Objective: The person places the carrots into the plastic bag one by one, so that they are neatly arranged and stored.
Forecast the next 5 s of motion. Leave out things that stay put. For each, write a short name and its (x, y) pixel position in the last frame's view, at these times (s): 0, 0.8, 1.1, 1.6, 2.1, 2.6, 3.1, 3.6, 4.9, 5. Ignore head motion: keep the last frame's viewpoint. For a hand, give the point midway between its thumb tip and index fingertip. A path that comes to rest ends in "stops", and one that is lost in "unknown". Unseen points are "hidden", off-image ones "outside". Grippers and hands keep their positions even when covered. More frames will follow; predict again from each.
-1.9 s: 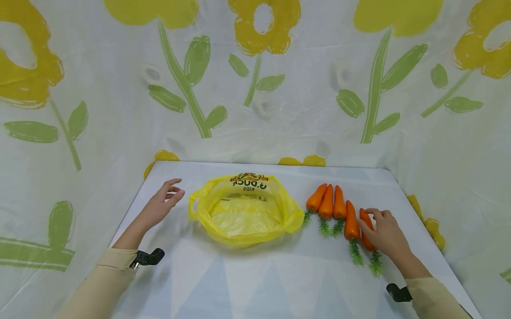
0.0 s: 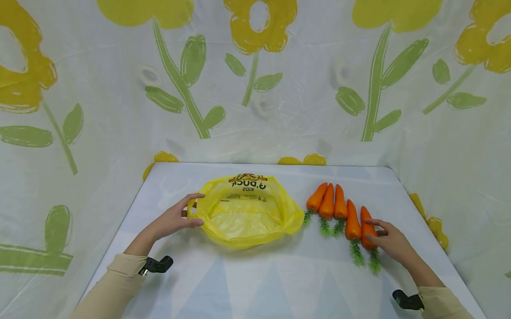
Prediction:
orange toy carrot: (368, 230) (367, 229) (367, 227) (367, 227) (368, 223) (365, 218) (360, 214) (351, 213) (323, 200) (321, 199)
right hand: (365, 229) (364, 231) (364, 231) (364, 229) (366, 225) (365, 222) (359, 218) (350, 214) (323, 205) (321, 204)

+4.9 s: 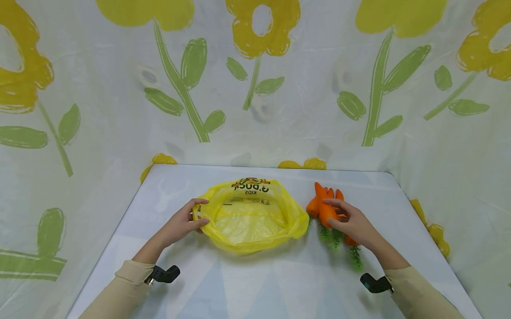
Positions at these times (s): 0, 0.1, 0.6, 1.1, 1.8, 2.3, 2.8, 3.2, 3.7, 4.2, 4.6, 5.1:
orange toy carrot: (326, 206) (324, 206) (315, 202) (303, 199) (289, 200) (280, 198) (272, 198) (267, 195) (263, 194) (256, 193) (253, 204) (250, 207)
right hand: (324, 210) (322, 209) (313, 205) (302, 205) (287, 206) (278, 204) (269, 204) (264, 200) (261, 200) (254, 198) (250, 209) (248, 213)

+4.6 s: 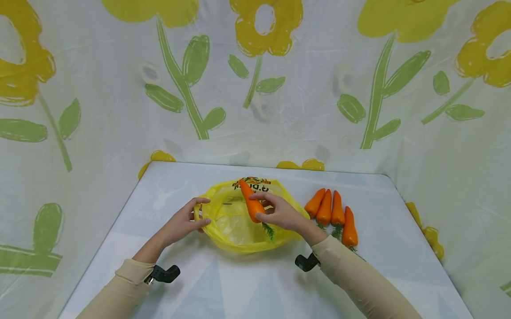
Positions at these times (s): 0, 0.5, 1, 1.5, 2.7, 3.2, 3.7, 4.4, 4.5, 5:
orange toy carrot: (252, 202) (250, 206) (249, 206) (246, 205) (236, 209) (232, 212) (228, 213) stops
right hand: (250, 207) (247, 212) (245, 209) (242, 208) (230, 211) (225, 214) (222, 218) stops

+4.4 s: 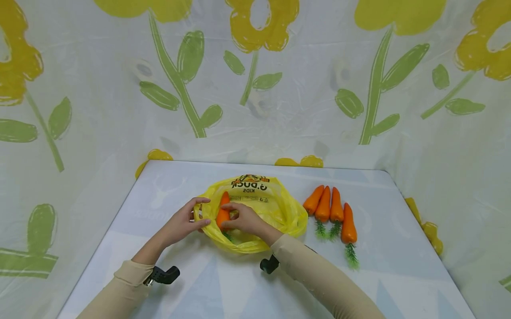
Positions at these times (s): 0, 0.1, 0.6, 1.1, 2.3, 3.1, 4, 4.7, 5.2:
right hand: (218, 217) (218, 217) (219, 215) (221, 215) (237, 211) (250, 210) (264, 205) (276, 202) (287, 204)

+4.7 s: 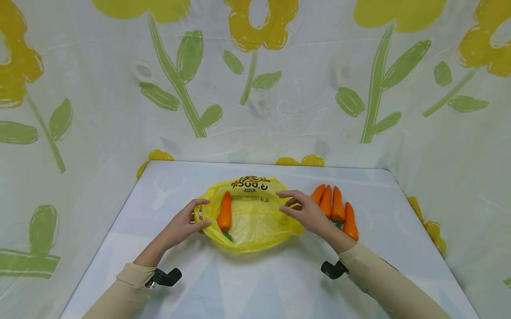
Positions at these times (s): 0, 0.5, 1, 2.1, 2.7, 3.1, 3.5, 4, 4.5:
right hand: (276, 202) (288, 204) (298, 204) (319, 210) (331, 213) (338, 214) (344, 217) (347, 221) (345, 228)

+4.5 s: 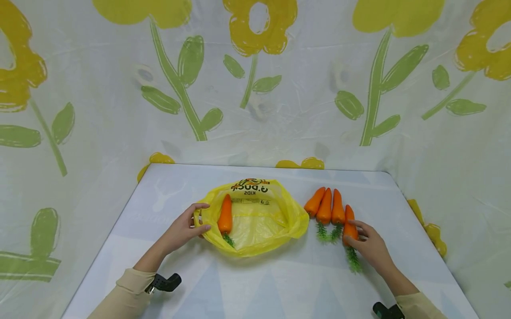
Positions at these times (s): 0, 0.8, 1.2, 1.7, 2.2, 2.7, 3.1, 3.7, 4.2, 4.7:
orange toy carrot: (350, 227) (357, 225) (357, 225) (358, 225) (358, 223) (358, 219) (356, 217) (349, 216) (343, 216) (337, 217)
right hand: (345, 231) (353, 231) (354, 231) (355, 231) (357, 228) (357, 225) (355, 223) (349, 222) (342, 222) (336, 222)

